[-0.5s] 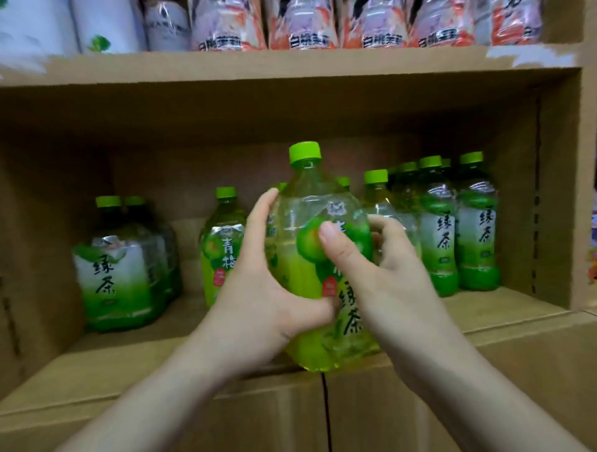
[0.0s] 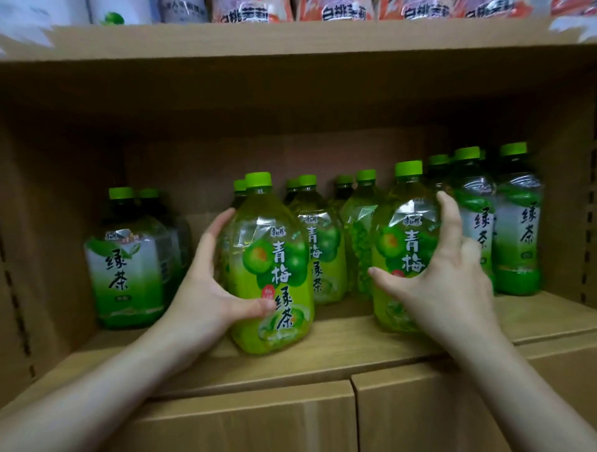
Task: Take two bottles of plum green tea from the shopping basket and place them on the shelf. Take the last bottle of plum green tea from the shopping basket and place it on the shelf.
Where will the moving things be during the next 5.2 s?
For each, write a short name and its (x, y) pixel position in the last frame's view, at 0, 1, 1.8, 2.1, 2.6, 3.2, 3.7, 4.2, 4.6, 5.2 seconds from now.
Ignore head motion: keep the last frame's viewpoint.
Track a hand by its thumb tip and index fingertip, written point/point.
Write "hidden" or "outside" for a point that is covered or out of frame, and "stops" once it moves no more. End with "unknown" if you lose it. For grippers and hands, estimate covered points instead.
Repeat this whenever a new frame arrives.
large plum green tea bottle: (267, 270) (243, 260) (249, 256) (234, 265) stops
large plum green tea bottle: (411, 253) (321, 260) (319, 259) (314, 260) stops
left hand: (283, 321)/(248, 214) (234, 309)/(220, 217) (238, 302)/(223, 210) (257, 324)/(280, 265) outside unknown
right hand: (366, 270)/(440, 188) (295, 300)/(348, 194) (300, 327)/(358, 211) (351, 304)/(363, 235) unknown

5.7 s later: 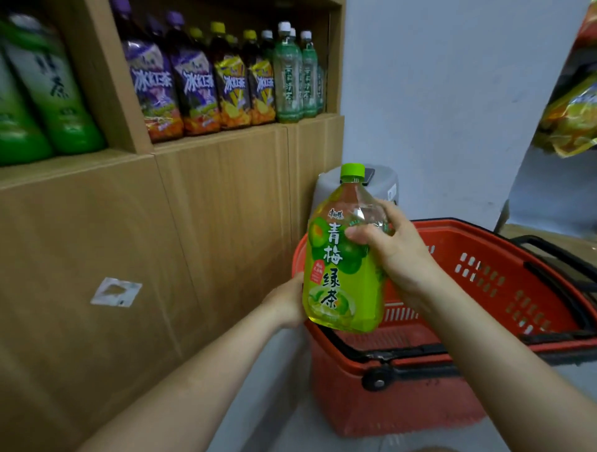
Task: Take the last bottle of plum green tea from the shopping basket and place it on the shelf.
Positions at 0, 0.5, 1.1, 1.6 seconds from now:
large plum green tea bottle: (346, 256) (71, 154) outside outside
red shopping basket: (434, 322) (267, 288) hidden hidden
left hand: (321, 310)/(314, 296) (128, 187)/(69, 106) outside unknown
right hand: (346, 236)/(352, 203) (103, 117)/(117, 81) outside outside

